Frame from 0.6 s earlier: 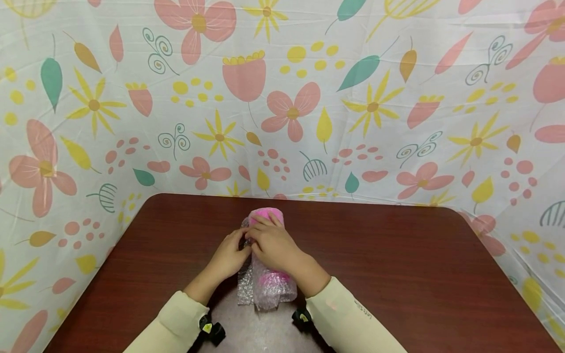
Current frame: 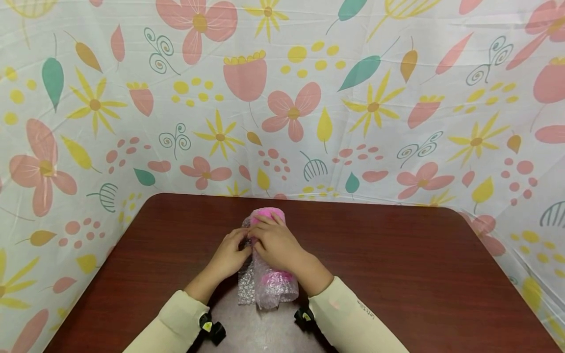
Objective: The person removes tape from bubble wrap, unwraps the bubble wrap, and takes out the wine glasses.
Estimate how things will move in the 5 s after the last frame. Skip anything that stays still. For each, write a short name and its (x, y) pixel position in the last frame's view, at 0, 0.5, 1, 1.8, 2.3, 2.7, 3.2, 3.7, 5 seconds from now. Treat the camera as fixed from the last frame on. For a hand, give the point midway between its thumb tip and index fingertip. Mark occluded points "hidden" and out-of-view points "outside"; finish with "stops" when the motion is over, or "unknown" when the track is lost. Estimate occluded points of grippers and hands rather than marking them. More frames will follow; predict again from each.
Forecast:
pink plastic wine glass: (273, 246) (274, 246) (277, 246) (279, 245) (281, 245) (284, 245) (286, 244) (289, 244) (295, 245)
right hand: (261, 239) (263, 238) (266, 238) (270, 236) (272, 235) (276, 235) (278, 232) (283, 232) (294, 230)

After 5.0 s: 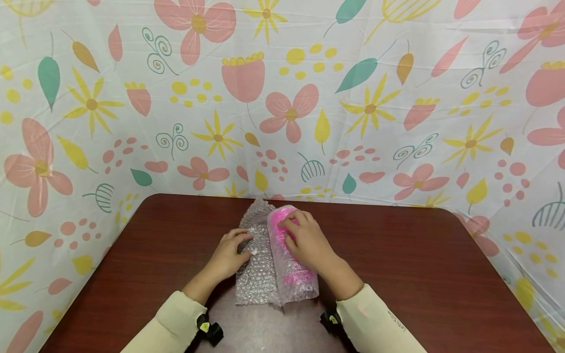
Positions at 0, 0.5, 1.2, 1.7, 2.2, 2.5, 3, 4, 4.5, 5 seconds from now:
pink plastic wine glass: (292, 245) (294, 245) (296, 245) (298, 245) (300, 246) (300, 246) (303, 245) (307, 245) (309, 245) (312, 245)
right hand: (291, 231) (292, 230) (292, 230) (293, 231) (294, 231) (295, 228) (297, 228) (300, 230) (304, 228) (309, 230)

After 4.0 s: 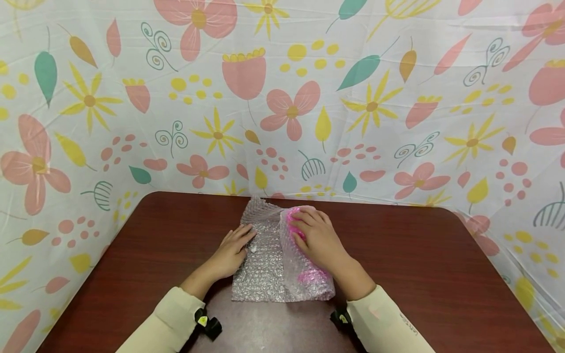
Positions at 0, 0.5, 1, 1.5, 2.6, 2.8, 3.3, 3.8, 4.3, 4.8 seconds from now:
pink plastic wine glass: (307, 244) (310, 244) (313, 244) (316, 243) (319, 243) (319, 243) (320, 243) stops
right hand: (301, 228) (305, 227) (309, 229) (311, 229) (319, 227) (319, 228) (322, 227) (325, 226) (330, 225) (332, 225)

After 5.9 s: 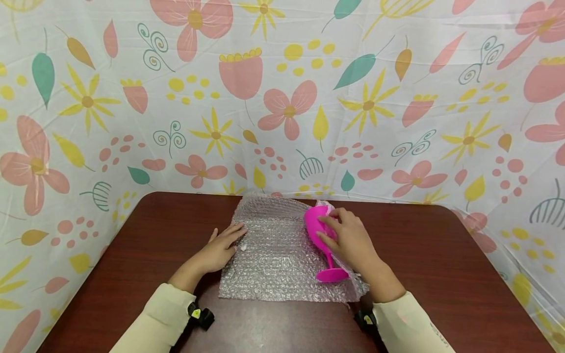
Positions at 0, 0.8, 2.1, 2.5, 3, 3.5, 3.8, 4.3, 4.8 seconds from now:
clear bubble wrap sheet: (288, 249) (288, 249) (284, 248) (282, 248) (278, 248) (274, 247) (272, 247) (269, 247) (266, 247)

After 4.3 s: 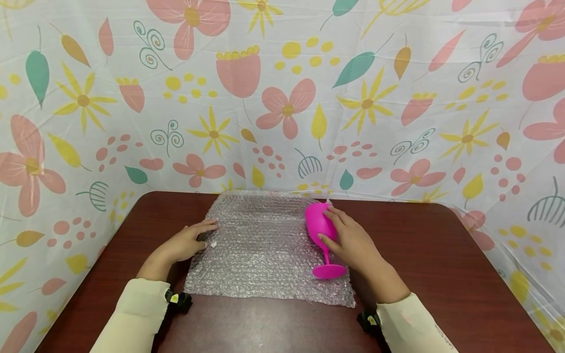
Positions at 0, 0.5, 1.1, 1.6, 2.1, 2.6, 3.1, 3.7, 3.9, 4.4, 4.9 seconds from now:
pink plastic wine glass: (324, 238) (323, 238) (324, 238) (330, 238) (328, 238) (328, 238) (335, 228) (349, 207) (357, 203) (361, 203) hidden
right hand: (331, 225) (329, 226) (335, 226) (344, 241) (343, 255) (343, 257) (347, 248) (355, 225) (359, 218) (364, 214) unknown

